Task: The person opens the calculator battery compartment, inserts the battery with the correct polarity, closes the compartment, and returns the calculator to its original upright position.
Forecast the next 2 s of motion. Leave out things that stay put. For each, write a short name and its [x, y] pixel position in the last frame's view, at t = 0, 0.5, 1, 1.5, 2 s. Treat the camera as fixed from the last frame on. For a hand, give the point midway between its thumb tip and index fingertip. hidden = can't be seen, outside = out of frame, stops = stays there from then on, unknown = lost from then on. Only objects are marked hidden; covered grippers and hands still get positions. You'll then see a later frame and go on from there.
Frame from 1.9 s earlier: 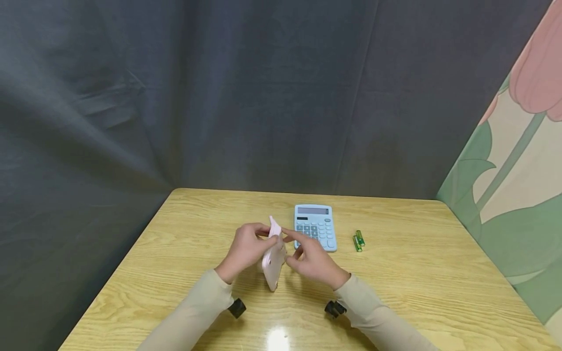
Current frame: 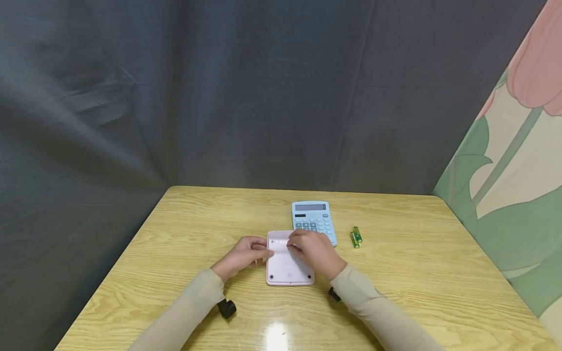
pink calculator: [289, 258] [288, 261] [286, 261] [283, 260] [274, 261]
left hand: [278, 249] [278, 252] [276, 253] [272, 253] [262, 254]
right hand: [295, 247] [296, 250] [293, 251] [297, 241] [338, 227]

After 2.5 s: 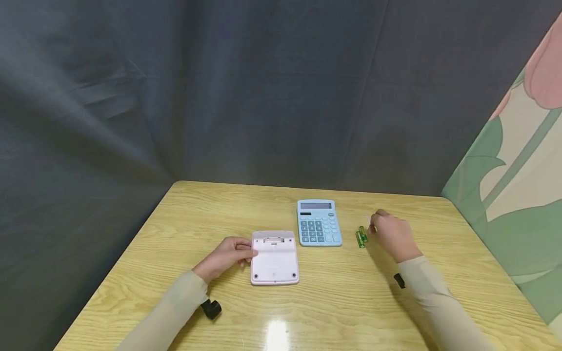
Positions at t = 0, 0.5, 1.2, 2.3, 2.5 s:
pink battery cover: hidden [372, 231] [370, 233] [381, 236] [383, 236]
green battery: [359, 239] [359, 239] [359, 239] [353, 234] [344, 231]
left hand: [263, 251] [265, 251] [267, 251] [269, 242] [270, 242]
right hand: [380, 229] [383, 237] [380, 237] [358, 237] [346, 233]

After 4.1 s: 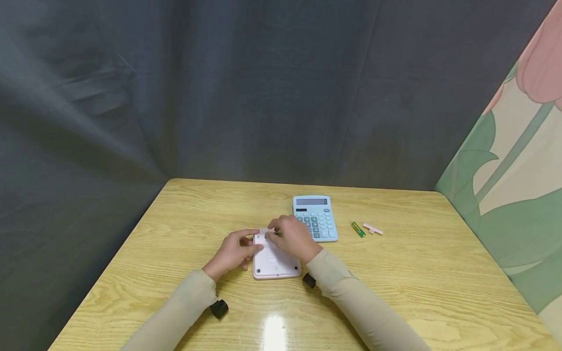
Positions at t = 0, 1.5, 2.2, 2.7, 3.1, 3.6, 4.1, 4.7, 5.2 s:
right hand: [274, 232] [286, 227] [290, 225] [291, 224] [319, 220] [364, 224] [375, 230] [378, 233] [370, 225]

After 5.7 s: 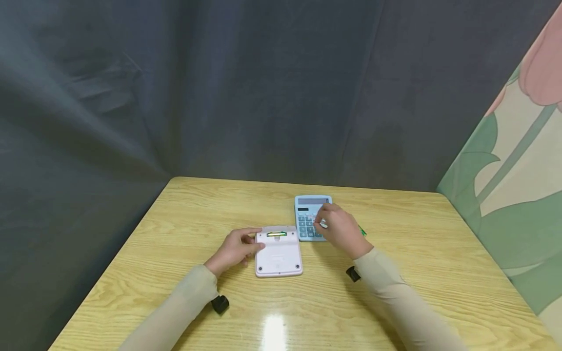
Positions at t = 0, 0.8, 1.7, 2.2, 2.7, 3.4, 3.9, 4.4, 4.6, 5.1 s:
pink battery cover: [324, 224] [275, 237] [276, 235] [276, 236] [276, 235] [276, 235] [276, 235] [275, 233] [274, 231] hidden
left hand: [269, 237] [269, 237] [269, 237] [269, 237] [269, 237] [269, 236] [271, 236] [272, 235] [273, 233] [284, 219]
right hand: [322, 226] [282, 238] [280, 235] [280, 235] [281, 234] [287, 229] [299, 232] [297, 229] [295, 224] [287, 216]

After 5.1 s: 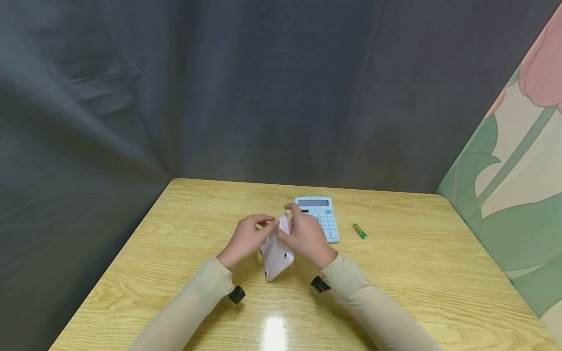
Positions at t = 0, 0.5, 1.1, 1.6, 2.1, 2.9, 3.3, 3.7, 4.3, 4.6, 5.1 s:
pink calculator: [277, 250] [276, 249] [270, 250] [266, 245] [265, 241] [266, 237] [263, 232] [264, 227] [261, 218] stops
left hand: [284, 220] [281, 221] [277, 221] [266, 223] [256, 221] [260, 230] [262, 245] [261, 239] [257, 228] [255, 226] [262, 244]
right hand: [288, 218] [283, 219] [274, 224] [266, 235] [283, 256] [286, 254] [285, 248] [286, 246] [293, 243] [295, 242] [328, 221]

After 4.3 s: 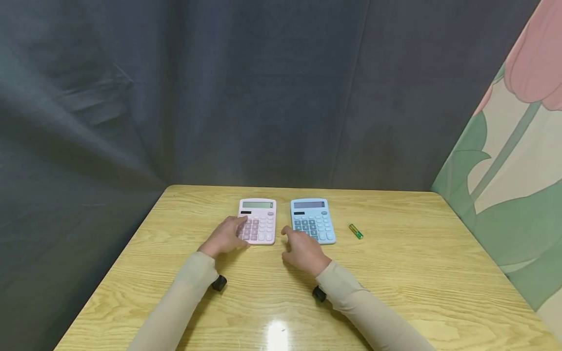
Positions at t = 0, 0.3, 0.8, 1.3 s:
left hand: [254, 231] [252, 230] [259, 247] [266, 251]
right hand: [290, 245] [292, 244] [324, 222] [329, 223]

